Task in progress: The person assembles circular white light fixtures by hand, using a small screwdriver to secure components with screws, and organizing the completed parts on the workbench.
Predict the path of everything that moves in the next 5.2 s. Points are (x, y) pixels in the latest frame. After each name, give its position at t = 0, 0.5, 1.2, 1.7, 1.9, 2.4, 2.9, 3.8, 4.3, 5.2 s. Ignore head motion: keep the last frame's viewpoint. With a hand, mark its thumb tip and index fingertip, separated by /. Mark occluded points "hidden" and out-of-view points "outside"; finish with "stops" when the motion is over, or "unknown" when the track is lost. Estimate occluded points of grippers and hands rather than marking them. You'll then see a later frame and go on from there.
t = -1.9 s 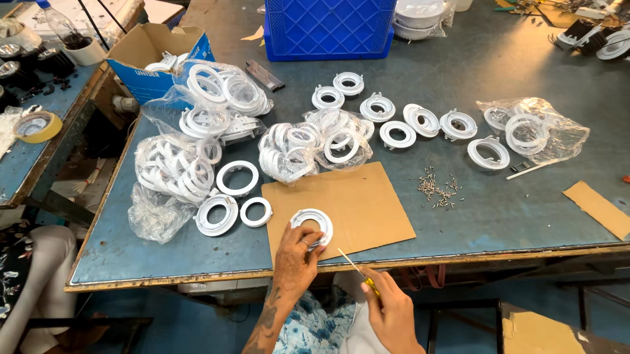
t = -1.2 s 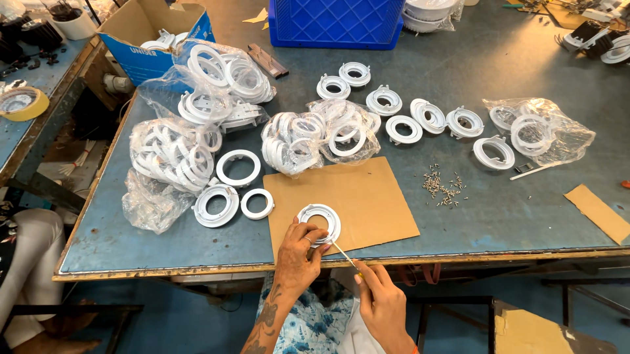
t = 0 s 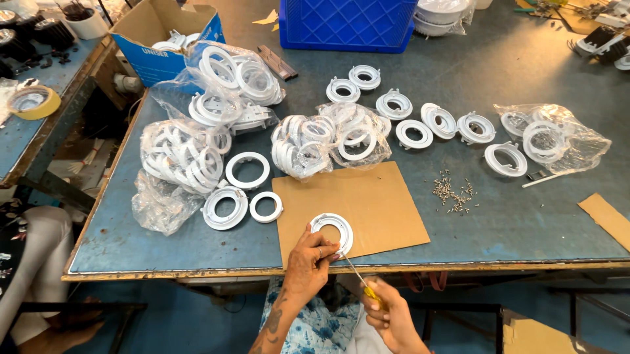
yellow-handled screwdriver: (366, 286) (369, 282) (367, 291) (367, 287) (371, 287) (371, 287) (369, 284) (372, 284) (379, 285) (439, 265)
left hand: (333, 255)/(341, 245) (334, 257)/(341, 247) (335, 256)/(341, 248) (335, 257)/(342, 249) (336, 256)/(342, 248) (335, 259)/(342, 249) (335, 257)/(342, 249) (335, 257)/(342, 248) (334, 258)/(341, 249) (326, 243)/(331, 239)
right hand: (375, 285)/(366, 288) (378, 278)/(370, 287) (361, 298)/(369, 288) (373, 279)/(359, 289) (365, 291)/(373, 288) (364, 291)/(371, 287) (376, 280)/(365, 279) (381, 288)/(371, 289) (390, 284)/(374, 286) (434, 268)/(441, 263)

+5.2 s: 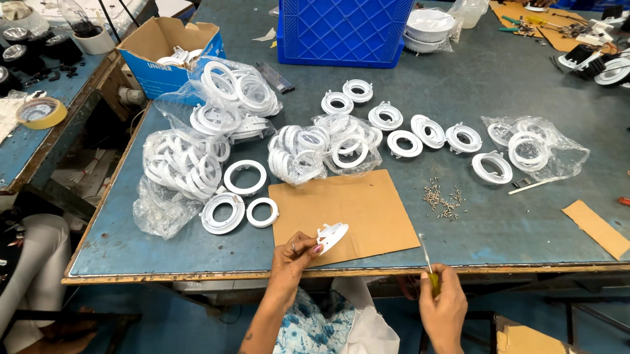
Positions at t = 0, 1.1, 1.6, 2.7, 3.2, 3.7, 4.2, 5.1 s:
white circular light fixture: (331, 238) (352, 270) (352, 289) (319, 261) (328, 264) (334, 270) (340, 273) (339, 274)
yellow-handled screwdriver: (430, 270) (381, 281) (379, 296) (369, 274) (378, 265) (367, 266) (374, 265) (371, 262)
left hand: (321, 249)/(326, 245) (326, 281)/(337, 254) (319, 295)/(342, 276) (310, 271)/(324, 256) (317, 271)/(323, 262) (317, 273)/(316, 256) (336, 282)/(329, 255) (329, 276)/(330, 259)
right hand: (425, 273)/(432, 269) (368, 278)/(373, 265) (367, 289)/(376, 278) (352, 281)/(351, 268) (361, 269)/(358, 255) (352, 273)/(350, 262) (355, 268)/(364, 272) (355, 268)/(355, 259)

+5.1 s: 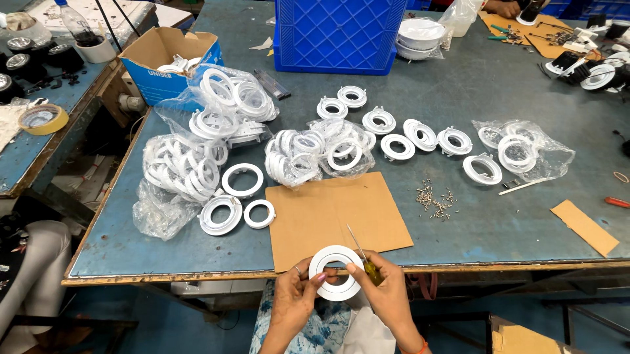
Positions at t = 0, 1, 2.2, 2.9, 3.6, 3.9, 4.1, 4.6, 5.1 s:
white circular light fixture: (336, 272) (328, 270) (190, 260) (188, 251) stops
yellow-handled screwdriver: (366, 260) (362, 267) (385, 241) (399, 223) stops
left hand: (325, 274)/(326, 258) (318, 273)/(317, 255) (183, 293)/(190, 254) (215, 256)/(157, 228) (218, 263)/(145, 230) (171, 267)/(127, 247) (167, 269)/(134, 253) (228, 253)/(222, 237) (269, 246)/(268, 234)
right hand: (350, 266)/(351, 258) (347, 273)/(352, 260) (378, 244)/(379, 235) (392, 227)/(395, 221) stops

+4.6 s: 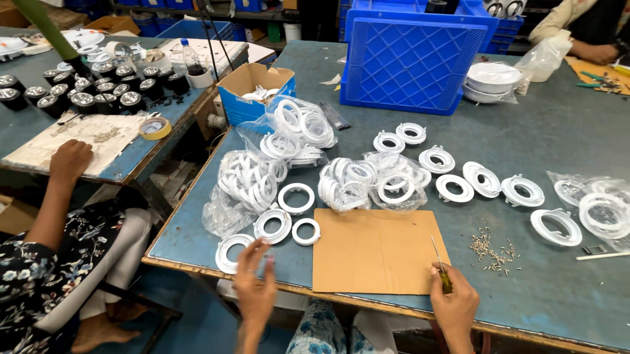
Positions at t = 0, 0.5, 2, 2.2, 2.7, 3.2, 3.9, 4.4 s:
white circular light fixture: (236, 253) (236, 253) (319, 274) (344, 298) (352, 294) (334, 330) (344, 303) (362, 283)
left hand: (271, 258)/(268, 243) (308, 260)/(309, 248) (328, 297)/(303, 258) (346, 324)/(341, 272) (340, 307)/(342, 296) (330, 306)/(332, 301) (338, 295)/(330, 279) (356, 311)/(357, 288)
right hand: (435, 269)/(439, 264) (437, 269)/(441, 264) (377, 294)/(379, 276) (344, 317)/(340, 303) (350, 319)/(345, 299) outside/(330, 347) (348, 336)/(346, 314) (363, 313)/(361, 292)

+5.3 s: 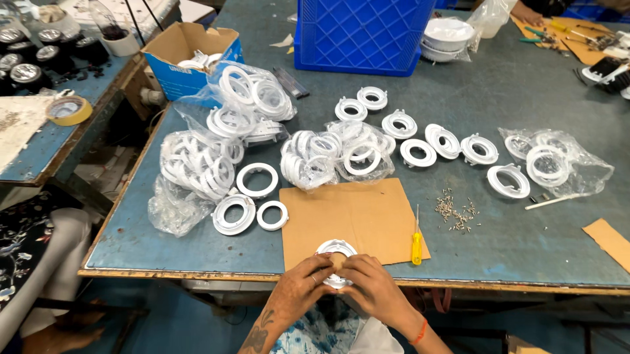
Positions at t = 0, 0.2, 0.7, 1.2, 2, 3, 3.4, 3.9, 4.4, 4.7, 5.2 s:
white circular light fixture: (337, 263) (335, 258) (219, 247) (159, 217) (171, 226) (190, 223) (196, 222) stops
yellow-handled screwdriver: (416, 239) (416, 239) (415, 237) (418, 236) (418, 236) (418, 236) (418, 236) (418, 236) (430, 231) (452, 226) (448, 225)
left hand: (331, 291)/(332, 269) (317, 277)/(326, 260) (208, 268)/(208, 255) (165, 237)/(162, 221) (198, 233)/(145, 214) (206, 237)/(157, 209) (182, 234)/(163, 218) (177, 232)/(157, 217) (323, 195)/(325, 179) (370, 169)/(368, 164) (369, 167)/(364, 167)
right hand: (341, 292)/(340, 272) (342, 286)/(342, 264) (400, 242)/(399, 232) (395, 244)/(393, 236) (397, 244)/(396, 235) (455, 237)/(455, 232) (486, 237)/(486, 231) (479, 235)/(479, 232) (416, 238)/(426, 225) (447, 231)/(447, 226) (443, 231)/(445, 225)

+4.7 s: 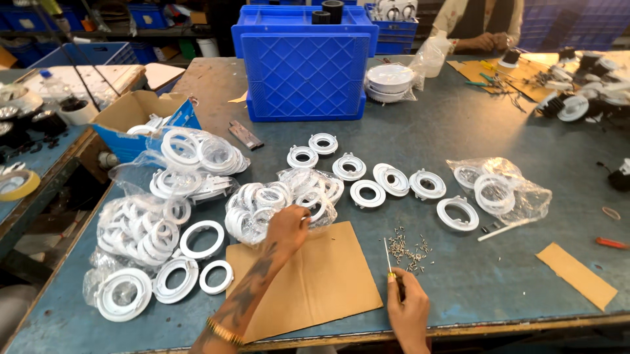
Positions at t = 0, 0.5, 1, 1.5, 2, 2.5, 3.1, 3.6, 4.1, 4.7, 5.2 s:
yellow-handled screwdriver: (391, 272) (389, 272) (387, 272) (387, 273) (388, 273) (388, 275) (387, 278) (387, 278) (386, 279) (382, 280) (371, 285)
thin white ring: (312, 208) hidden hidden hidden hidden (318, 237) (308, 261) (293, 277) (298, 295) stops
left hand: (312, 217)/(311, 212) (315, 214)/(311, 215) (309, 202)/(309, 201) (306, 185)/(306, 182) (307, 221)/(309, 215) (308, 258)/(307, 247) (282, 281)/(295, 277) (270, 304)/(278, 296) (269, 323)/(278, 294) (298, 324)/(279, 263) (298, 319)/(279, 263)
right hand: (392, 277)/(393, 271) (390, 277)/(392, 269) (387, 276)/(390, 269) (387, 276)/(389, 269) (387, 278)/(389, 270) (388, 278)/(390, 271) (388, 280)/(391, 273) (390, 279)/(392, 272) (390, 280)/(392, 272) (387, 280)/(390, 273) (372, 287)/(376, 276)

